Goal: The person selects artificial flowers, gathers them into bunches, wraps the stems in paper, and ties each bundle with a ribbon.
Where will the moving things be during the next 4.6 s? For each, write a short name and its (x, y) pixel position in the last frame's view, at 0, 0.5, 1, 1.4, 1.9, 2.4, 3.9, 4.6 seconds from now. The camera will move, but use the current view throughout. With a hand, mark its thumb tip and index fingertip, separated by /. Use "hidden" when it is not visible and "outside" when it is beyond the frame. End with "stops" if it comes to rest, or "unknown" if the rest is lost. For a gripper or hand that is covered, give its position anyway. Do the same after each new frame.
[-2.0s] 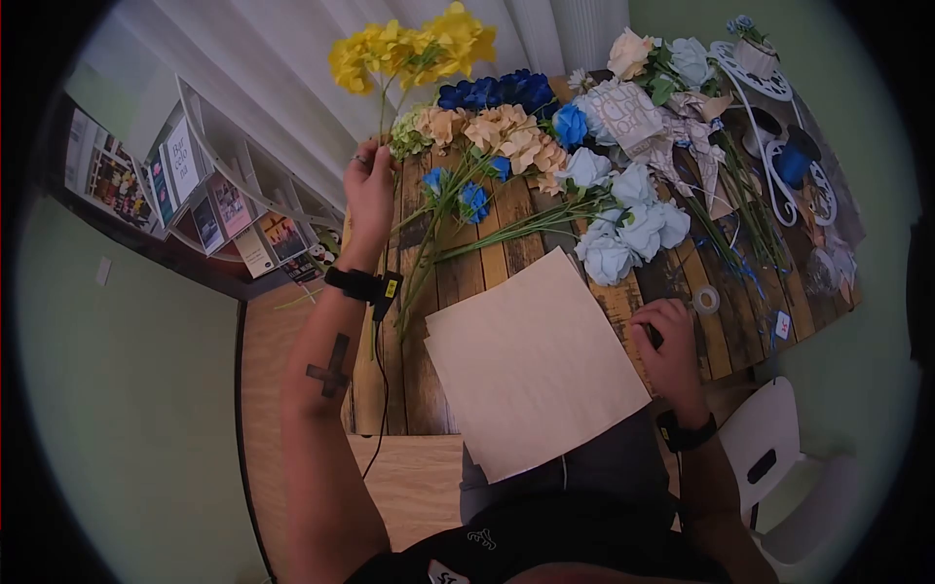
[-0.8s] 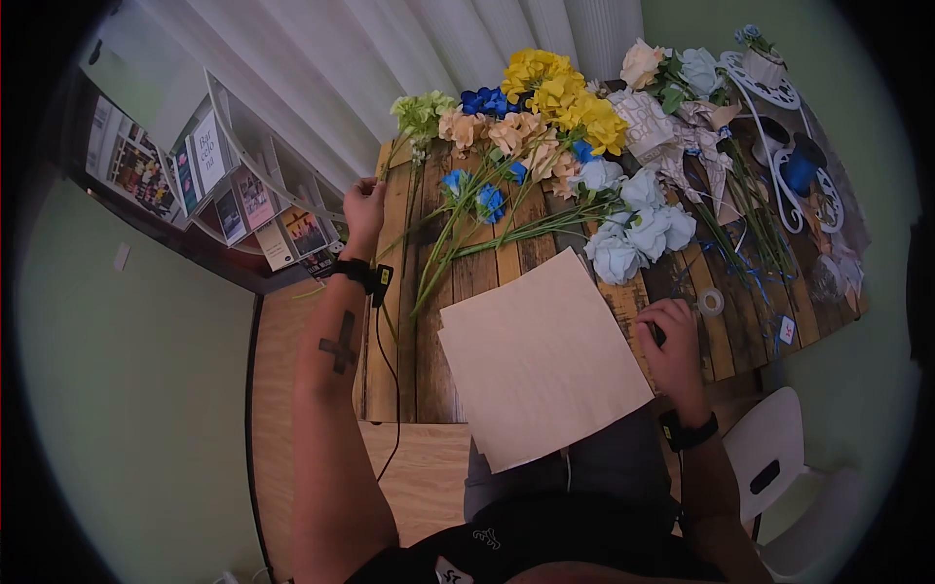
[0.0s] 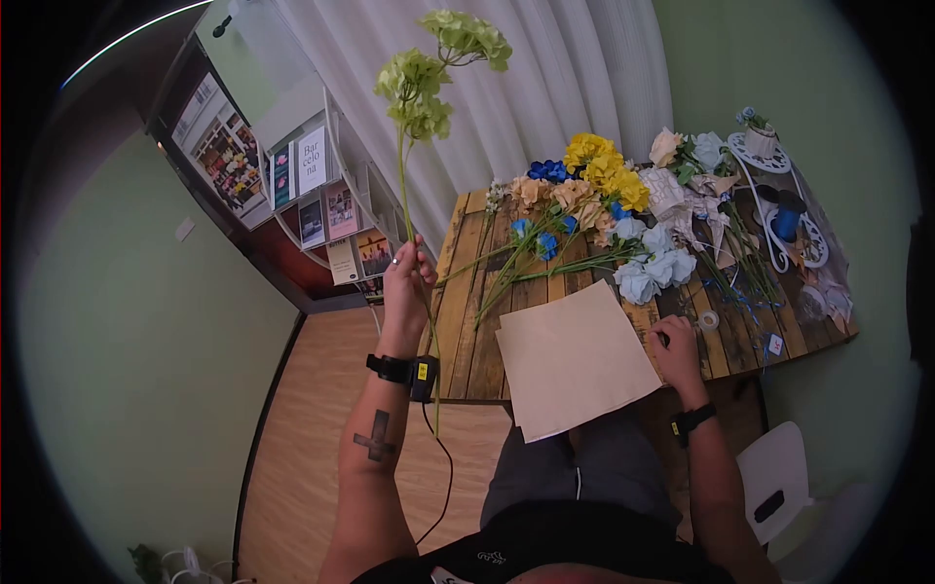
green hydrangea stem: (431, 80) (408, 135) (569, 151) (716, 208) (691, 233) (685, 234) (792, 178) (610, 32)
blue rose stem: (542, 237) (542, 237) (542, 237) (542, 237) (541, 238) (539, 235) (445, 55) (477, 15)
left hand: (408, 244)/(419, 238) (461, 293)/(481, 292) (561, 348)/(576, 351) (564, 342)/(570, 340) (467, 269)/(470, 261) (461, 249)/(461, 247) (445, 218)/(445, 217) (532, 196)/(537, 191)
right hand: (656, 336)/(657, 334) (654, 336)/(655, 336) (639, 322)/(628, 308) (677, 320)/(663, 323) (682, 325)/(668, 333) (677, 327)/(663, 338) (771, 303)/(737, 310) (597, 171)/(582, 173)

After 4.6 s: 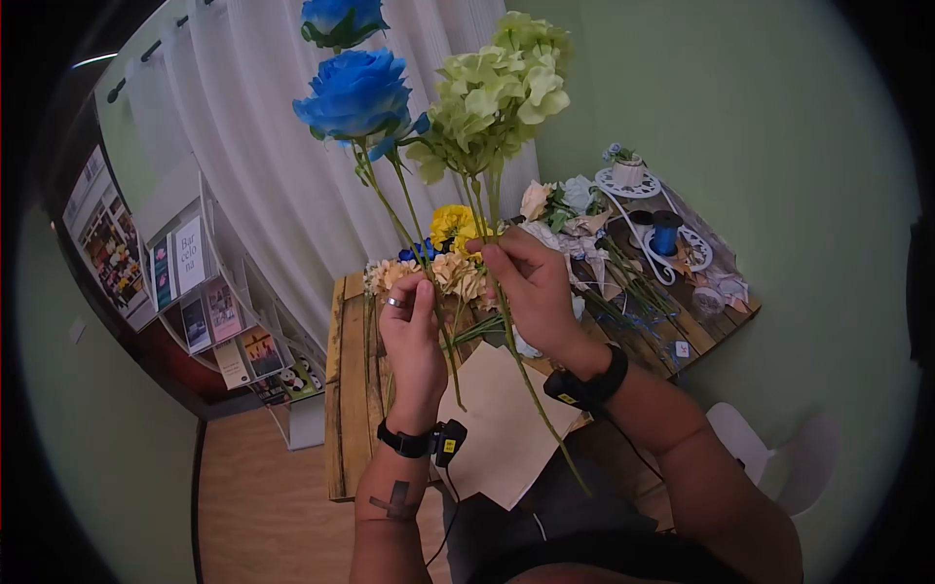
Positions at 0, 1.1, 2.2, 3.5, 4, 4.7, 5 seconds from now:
green hydrangea stem: (494, 102) (372, 133) (389, 125) (382, 144) (371, 145) (402, 108) (391, 82)
blue rose stem: (355, 91) (344, 114) (373, 136) (392, 140) (388, 144) (320, 182) (343, 112)
left hand: (422, 283)/(425, 276) (400, 280)/(407, 270) (382, 292)/(395, 279) (390, 289)/(401, 284) (385, 294)/(404, 291) (341, 305)/(366, 294) (358, 315)/(364, 279)
right hand: (487, 249)/(471, 252) (382, 279)/(386, 267) (387, 250)/(384, 247) (391, 246)/(386, 223) (381, 249)/(373, 232) (357, 289)/(354, 276) (341, 246)/(356, 250)

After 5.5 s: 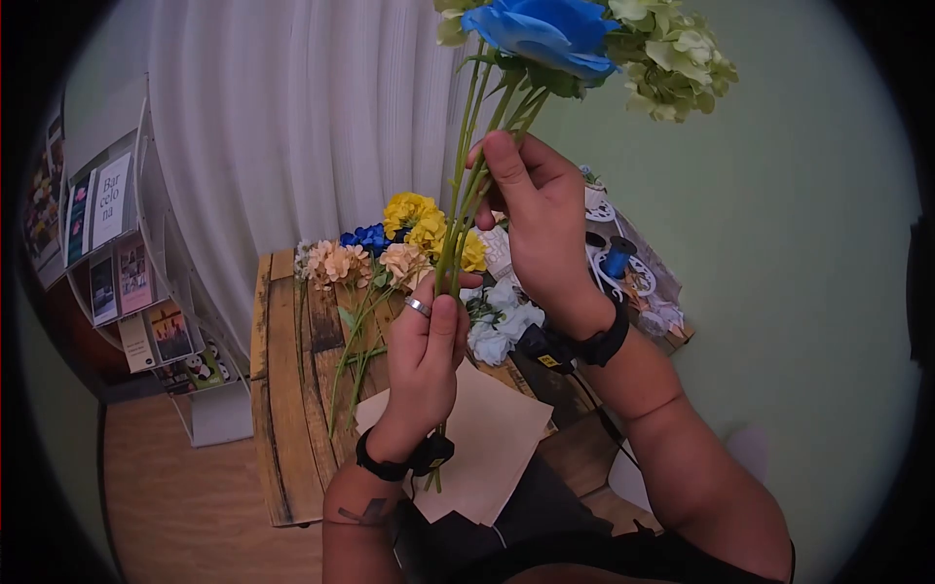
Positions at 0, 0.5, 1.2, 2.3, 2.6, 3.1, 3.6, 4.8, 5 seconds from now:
green hydrangea stem: (650, 55) (696, 61) (721, 83) (576, 123) (526, 202) (584, 206) (603, 204) (660, 171) (608, 143)
blue rose stem: (541, 38) (538, 38) (543, 53) (536, 119) (537, 163) hidden hidden (606, 139) (576, 137)
left hand: (450, 293)/(475, 282) (446, 297)/(474, 314) (459, 290)/(488, 301) (434, 273)/(451, 279) (444, 278)/(457, 285) (384, 313)/(375, 300) (358, 300)/(355, 311) (400, 310)/(400, 319) (394, 318)/(392, 326)
right hand: (499, 135)/(467, 168) (478, 170)/(444, 176) (508, 162)/(461, 147) (513, 200)/(479, 200) (535, 213)/(497, 211) (599, 201)/(557, 191) (612, 206)/(577, 195) (579, 207)/(553, 205) (559, 213)/(531, 211)

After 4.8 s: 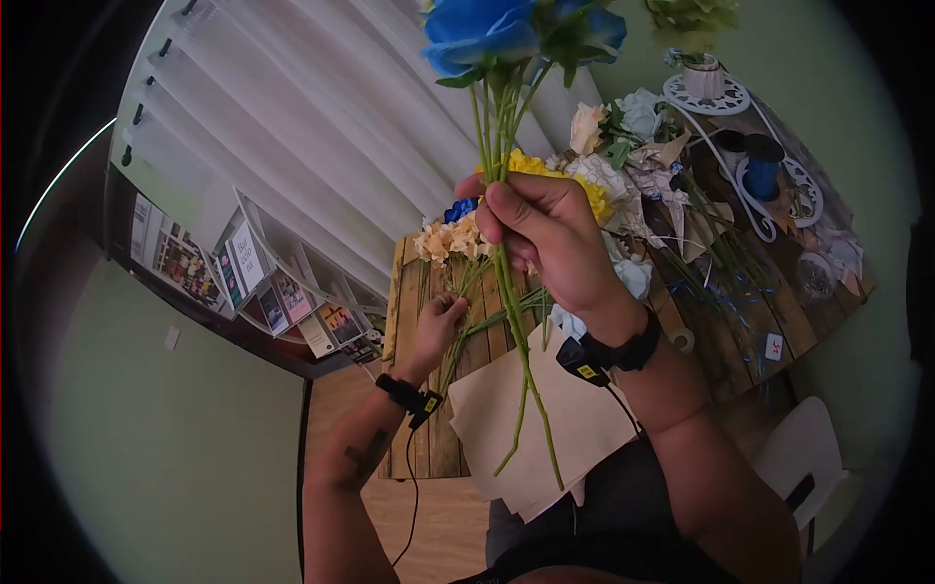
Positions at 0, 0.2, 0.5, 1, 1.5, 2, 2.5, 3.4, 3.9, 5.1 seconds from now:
green hydrangea stem: (672, 20) (535, 26) (501, 142) (484, 157) (445, 144) (544, 41) (557, 13) (545, 16) (540, 15) (431, 9)
blue rose stem: (504, 32) (457, 65) (460, 77) (465, 98) (469, 118) (438, 92) (443, 82) (455, 90) (453, 88) (391, 107)
white wildflower sprig: hidden hidden hidden (424, 239) (402, 253) (300, 156) (326, 112) (369, 89) (370, 88) (311, 130)
left hand: (462, 299)/(466, 307) (468, 303)/(470, 310) (420, 293)/(424, 295) (432, 307)/(430, 300) (388, 309)/(393, 306) (384, 328)/(382, 315) (452, 318)/(446, 299) (455, 313)/(459, 277) (460, 322)/(450, 270) (480, 343)/(502, 357)
right hand: (495, 184)/(461, 196) (470, 207)/(440, 216) (503, 170)/(467, 178) (489, 171)/(452, 180) (457, 206)/(432, 217) (441, 234)/(421, 232) (444, 243)/(430, 259) (439, 246)/(438, 263) (439, 248)/(421, 235) (445, 242)/(399, 252)

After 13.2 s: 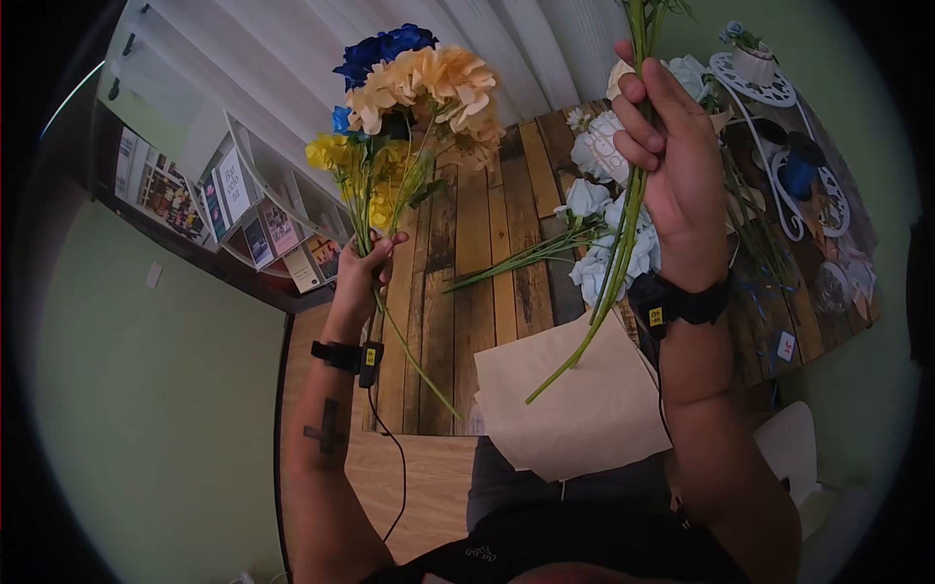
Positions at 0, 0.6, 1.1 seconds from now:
yellow hydrangea stem: (362, 175) (297, 182) (250, 182)
peach and navy flower bunch: (416, 95) (375, 85) (404, 82)
left hand: (387, 241)/(378, 242) (363, 256)/(353, 253) (355, 263)/(345, 265)

